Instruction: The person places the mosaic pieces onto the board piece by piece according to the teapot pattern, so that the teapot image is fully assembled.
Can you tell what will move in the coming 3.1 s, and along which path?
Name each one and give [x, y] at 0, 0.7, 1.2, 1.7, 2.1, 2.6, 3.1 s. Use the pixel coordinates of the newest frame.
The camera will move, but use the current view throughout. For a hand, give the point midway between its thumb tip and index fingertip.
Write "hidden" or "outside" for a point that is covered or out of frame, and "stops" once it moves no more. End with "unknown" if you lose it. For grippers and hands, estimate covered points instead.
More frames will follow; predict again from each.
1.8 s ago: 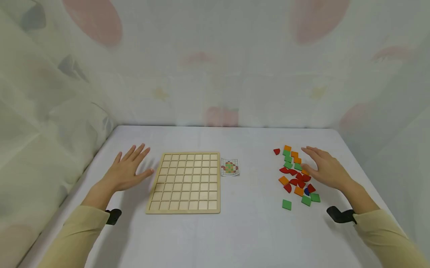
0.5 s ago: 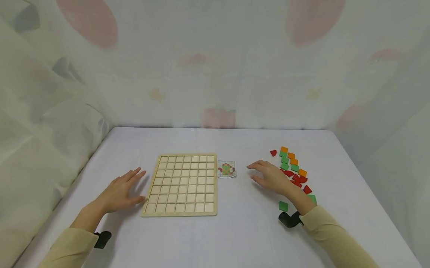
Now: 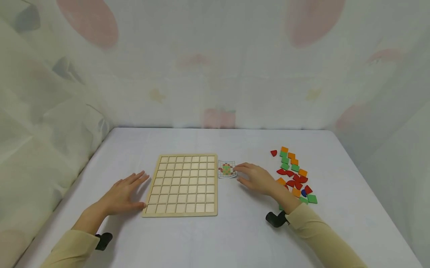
wooden grid board: [183, 184] [183, 184] [183, 184] [189, 184] [197, 183] [203, 183] [211, 183]
teapot pattern card: [227, 169] [227, 169] [228, 169] [234, 168] [241, 167] [249, 166] [254, 166]
left hand: [141, 192] [146, 194] [147, 194] [152, 195] [160, 195] [167, 194] [174, 194]
right hand: [231, 176] [220, 180] [221, 181] [227, 179] [234, 178] [242, 178] [249, 178]

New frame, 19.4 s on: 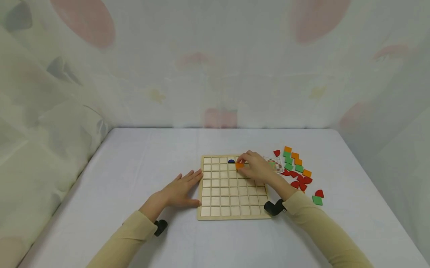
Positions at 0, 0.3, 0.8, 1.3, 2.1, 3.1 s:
right hand: [234, 167] [230, 167] [228, 167] [227, 167] [227, 166] [245, 165]

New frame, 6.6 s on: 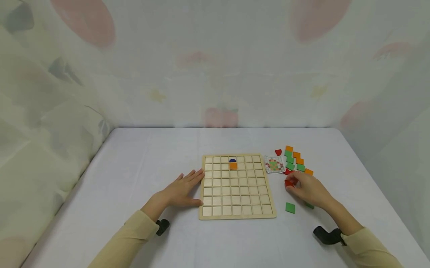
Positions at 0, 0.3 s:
right hand: [283, 186] [277, 180]

